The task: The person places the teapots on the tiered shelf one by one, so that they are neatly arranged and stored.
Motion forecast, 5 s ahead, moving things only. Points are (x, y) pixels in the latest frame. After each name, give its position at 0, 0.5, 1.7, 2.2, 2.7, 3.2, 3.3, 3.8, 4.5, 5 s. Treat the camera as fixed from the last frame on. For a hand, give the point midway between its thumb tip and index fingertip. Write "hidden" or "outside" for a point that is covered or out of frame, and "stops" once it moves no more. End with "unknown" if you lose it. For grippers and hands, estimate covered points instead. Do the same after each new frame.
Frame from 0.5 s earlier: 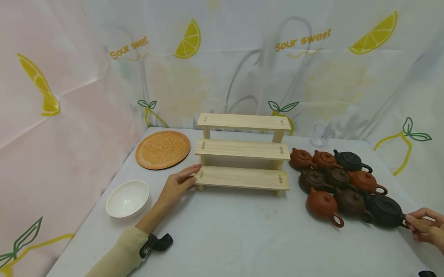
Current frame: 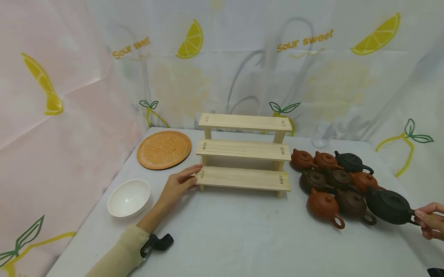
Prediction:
black clay teapot: hidden (373, 186) (306, 146) (292, 134) (268, 125) (249, 118) (245, 116) (229, 114) (220, 114) (219, 114)

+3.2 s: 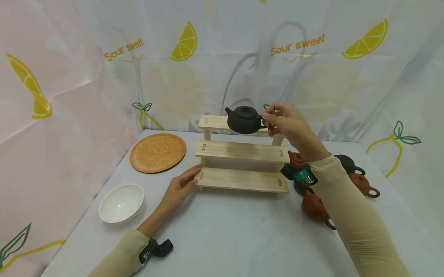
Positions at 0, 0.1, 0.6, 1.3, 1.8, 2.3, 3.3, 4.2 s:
black clay teapot: (243, 120) (239, 119) (224, 116) (215, 116) stops
right hand: (259, 117) (255, 116) (237, 114) (225, 114) (223, 113) (226, 112) (256, 123) (291, 145)

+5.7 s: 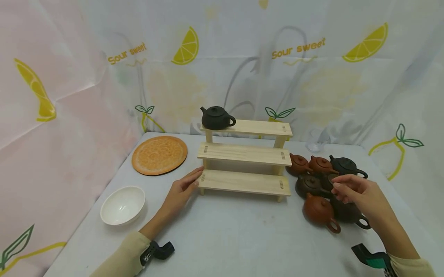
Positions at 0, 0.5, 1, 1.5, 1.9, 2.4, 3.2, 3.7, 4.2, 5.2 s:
red clay teapot: (359, 187) (359, 187) (359, 187) (359, 187) (359, 187) (359, 187) (359, 188) (359, 187) (362, 187) (365, 180)
right hand: (330, 184) (345, 195) (374, 193) (388, 194) (381, 193) (373, 195) (371, 196) (372, 197) (376, 197) (380, 189)

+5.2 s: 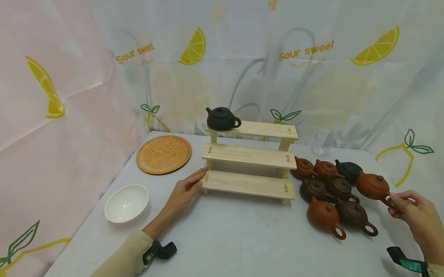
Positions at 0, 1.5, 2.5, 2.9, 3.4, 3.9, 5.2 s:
red clay teapot: (373, 186) (337, 155) (306, 135) (294, 127) (275, 122) (262, 121) (252, 121)
right hand: (387, 195) (357, 163) (324, 140) (310, 131) (289, 123) (275, 122) (268, 121)

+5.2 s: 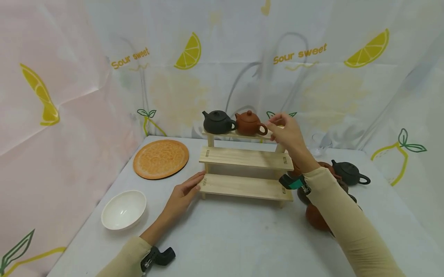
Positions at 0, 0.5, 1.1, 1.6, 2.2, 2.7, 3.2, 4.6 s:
right hand: (264, 123) (288, 138) (314, 157) (325, 173) (347, 187) (357, 199) (361, 212) (367, 226)

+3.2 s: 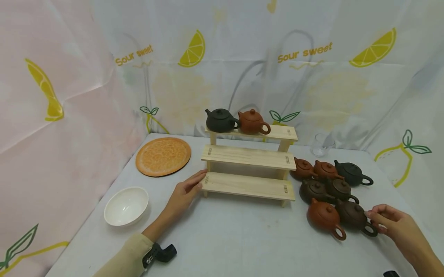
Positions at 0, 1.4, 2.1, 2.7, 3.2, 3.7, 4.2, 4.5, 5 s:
dark brown clay teapot: (352, 215) (354, 216) (356, 202) (344, 188) (331, 175) (325, 165) (313, 148) (308, 140) (295, 128)
right hand: (364, 213) (369, 228) (375, 215) (362, 199) (348, 185) (341, 172) (330, 154) (322, 145) (308, 131)

